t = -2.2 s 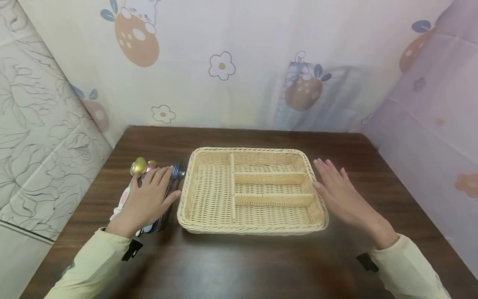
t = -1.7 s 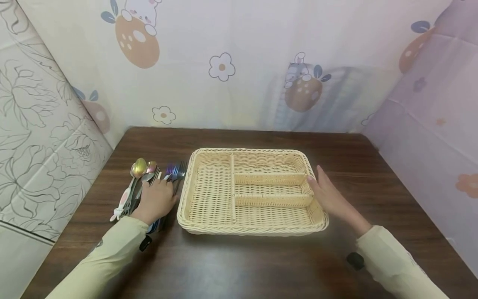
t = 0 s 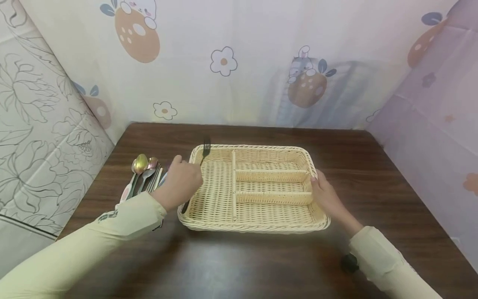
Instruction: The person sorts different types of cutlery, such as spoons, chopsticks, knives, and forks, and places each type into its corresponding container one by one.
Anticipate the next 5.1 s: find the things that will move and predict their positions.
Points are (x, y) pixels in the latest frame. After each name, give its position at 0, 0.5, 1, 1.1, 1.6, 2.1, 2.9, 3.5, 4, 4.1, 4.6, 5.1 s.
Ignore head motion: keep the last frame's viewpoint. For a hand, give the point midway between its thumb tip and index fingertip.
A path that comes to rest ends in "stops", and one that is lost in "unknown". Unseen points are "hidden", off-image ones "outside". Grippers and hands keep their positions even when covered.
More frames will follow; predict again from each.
dark metal fork: (196, 178) (211, 183) (212, 186) stops
blue fork: (171, 188) (171, 188) (171, 188) (171, 188) (171, 188) (171, 188) (168, 191) (178, 180) (210, 181) (210, 182) (209, 186) (209, 186)
left hand: (196, 179) (211, 187) (213, 191) (214, 191) (210, 185) (170, 186) (174, 187) (182, 175) (214, 178) stops

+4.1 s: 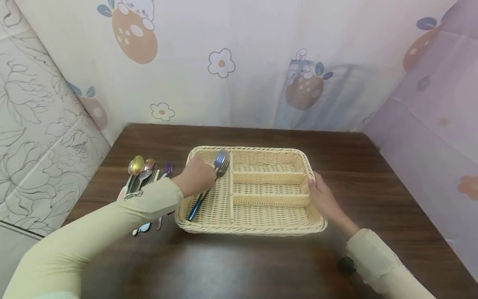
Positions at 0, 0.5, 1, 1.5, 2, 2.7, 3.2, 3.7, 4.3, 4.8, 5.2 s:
purple fork: (163, 194) (163, 194) (163, 194) (163, 194) (161, 195) (166, 187) (181, 175) (206, 185) (206, 191) stops
left hand: (212, 182) (213, 185) (211, 183) (174, 176) (167, 192) (169, 185) (186, 177) (215, 184) (213, 192) (202, 180) (146, 169)

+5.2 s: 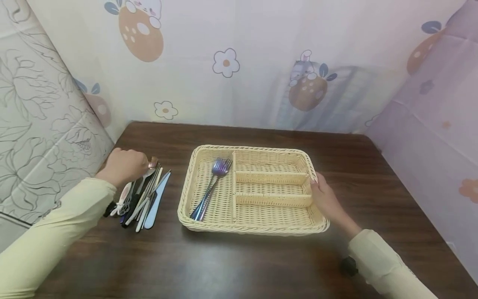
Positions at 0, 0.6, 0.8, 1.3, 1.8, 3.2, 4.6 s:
spoon with rabbit handle: (126, 190) (124, 189) (124, 189) (123, 185) (129, 165) (261, 152) (268, 169)
left hand: (152, 168) (132, 189) (132, 191) (130, 189) (136, 166) (269, 156) (265, 167)

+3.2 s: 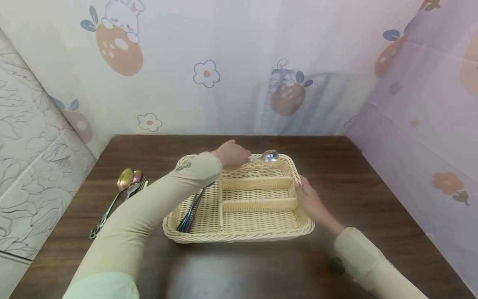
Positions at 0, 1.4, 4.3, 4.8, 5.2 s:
spoon with rabbit handle: (245, 158) (254, 173) stops
gold spoon with ornate handle: (111, 204) (111, 204) (119, 173) (190, 153) (231, 155)
left hand: (254, 161) (251, 172) (123, 175) (194, 156) (235, 154)

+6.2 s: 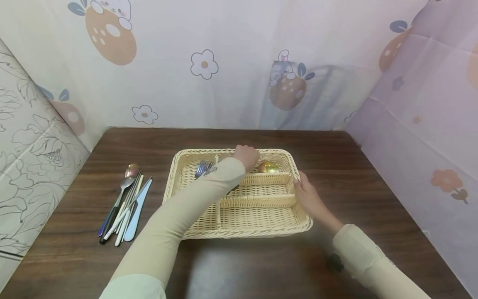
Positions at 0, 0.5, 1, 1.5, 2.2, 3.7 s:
silver spoon with black handle: (116, 208) (116, 208) (116, 208) (116, 208) (112, 206) (208, 150)
left hand: (259, 161) (261, 163) (246, 156) (139, 173) (124, 192) (224, 149)

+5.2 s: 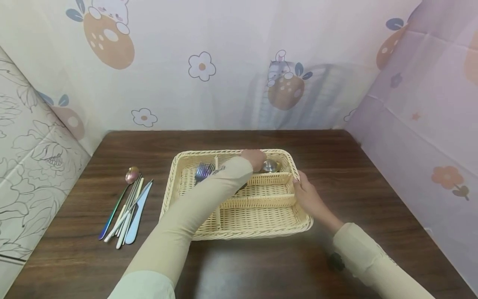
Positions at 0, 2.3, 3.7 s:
long iridescent spoon: (118, 203) hidden (223, 156)

